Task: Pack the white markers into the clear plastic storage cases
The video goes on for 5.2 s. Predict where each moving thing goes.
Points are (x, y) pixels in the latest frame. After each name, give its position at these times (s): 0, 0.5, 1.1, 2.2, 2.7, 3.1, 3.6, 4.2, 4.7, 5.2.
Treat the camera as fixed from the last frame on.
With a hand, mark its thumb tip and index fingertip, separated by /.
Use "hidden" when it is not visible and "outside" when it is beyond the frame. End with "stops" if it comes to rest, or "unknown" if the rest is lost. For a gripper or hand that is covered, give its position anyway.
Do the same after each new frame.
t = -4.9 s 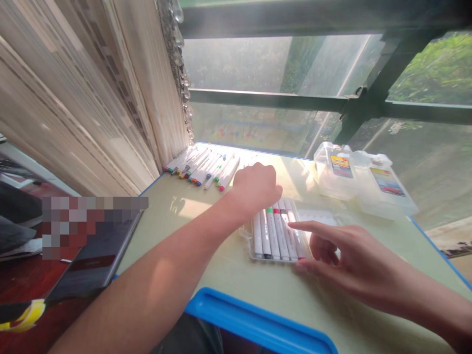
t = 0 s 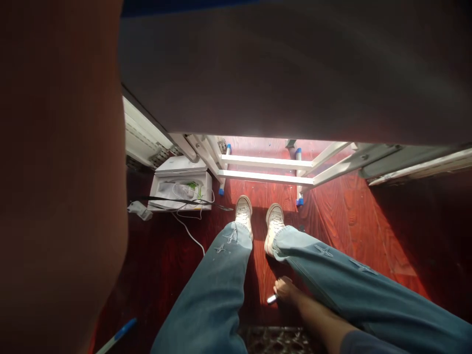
white marker with gray tip: (274, 297) (271, 274) (266, 231) hidden hidden hidden hidden hidden hidden hidden

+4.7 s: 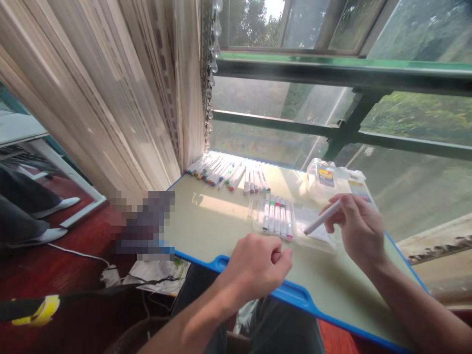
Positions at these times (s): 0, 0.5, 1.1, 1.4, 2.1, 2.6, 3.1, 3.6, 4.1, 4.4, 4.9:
white marker with gray tip: (324, 216) (327, 224) (270, 193) (270, 199) (261, 211) stops
left hand: (285, 252)/(268, 266) (465, 148)/(422, 169) (273, 166)/(267, 175) (270, 170)/(266, 179) (268, 175)/(266, 181) (265, 179)/(265, 185) (265, 190)/(264, 191) (264, 192)/(264, 193) (262, 193)/(253, 191) (263, 192)/(253, 188) (260, 191)/(253, 187)
right hand: (341, 196)/(330, 204) (352, 193)/(335, 205) (273, 171)/(275, 180) (269, 173)/(273, 188) (259, 191)/(262, 194) (266, 191)/(267, 195) (261, 243)/(254, 225) (265, 242)/(255, 224) (269, 233)/(258, 225) stops

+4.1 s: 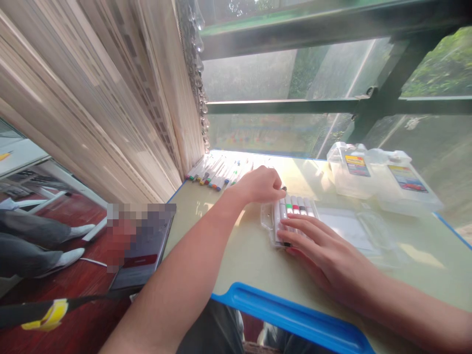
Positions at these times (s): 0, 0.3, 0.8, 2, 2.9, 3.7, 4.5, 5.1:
white marker with gray tip: (278, 218) (278, 217) (283, 216) (282, 218) (282, 218) (279, 219) (274, 227) (274, 227)
left hand: (277, 194)/(266, 193) (279, 192)/(266, 189) (275, 191)/(265, 188) (279, 191)/(270, 196) (286, 193)/(278, 201) (286, 195)/(289, 201) (290, 197)/(295, 203) (291, 198)/(286, 207)
right hand: (293, 246)/(278, 237) (294, 247)/(279, 238) (295, 249)/(278, 238) (297, 254)/(276, 243) (293, 254)/(275, 244) (295, 259)/(274, 247) (340, 273)/(308, 192) (329, 275)/(302, 201)

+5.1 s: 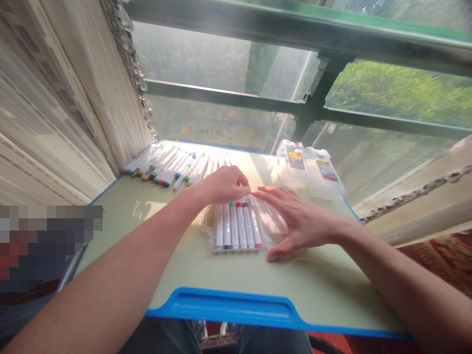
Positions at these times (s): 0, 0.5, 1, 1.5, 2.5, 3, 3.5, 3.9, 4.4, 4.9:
white marker with blue cap: (184, 171) hidden hidden hidden hidden hidden hidden hidden (245, 143) (299, 169)
left hand: (242, 192)/(238, 201) (244, 193)/(245, 202) (215, 161)/(220, 164) (229, 171)/(234, 172) (180, 167)/(183, 164) (182, 168)/(184, 166) (184, 171)/(185, 163) (188, 167)/(185, 163) (241, 155)/(239, 153) (293, 184)/(299, 188)
right hand: (271, 260)/(252, 194) (271, 259)/(252, 194) (269, 195)/(262, 182) (268, 195)/(261, 185) (266, 199)/(259, 191) (265, 201)/(259, 193) (264, 200)/(259, 193) (264, 200)/(259, 194) (272, 182)/(268, 180) (292, 175)/(277, 178)

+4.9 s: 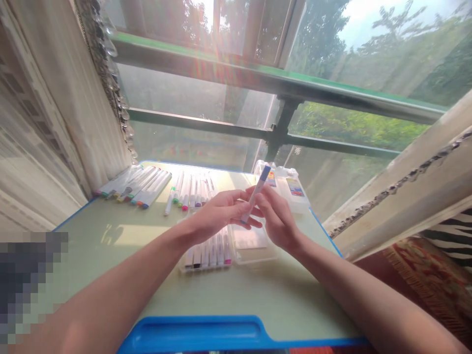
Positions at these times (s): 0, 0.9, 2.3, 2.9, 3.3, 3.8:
white marker with blue cap: (257, 192) (244, 186) (237, 191) (246, 219) (241, 220) (239, 233)
left hand: (257, 203)/(264, 207) (256, 211)/(267, 207) (243, 186)/(242, 193) (241, 191)/(242, 197) (245, 204)/(246, 191) (238, 209)/(240, 206)
right hand: (257, 196)/(247, 197) (248, 206)/(243, 199) (245, 207)/(244, 194) (238, 216)/(247, 223) (238, 219)/(247, 228) (236, 228)/(251, 238)

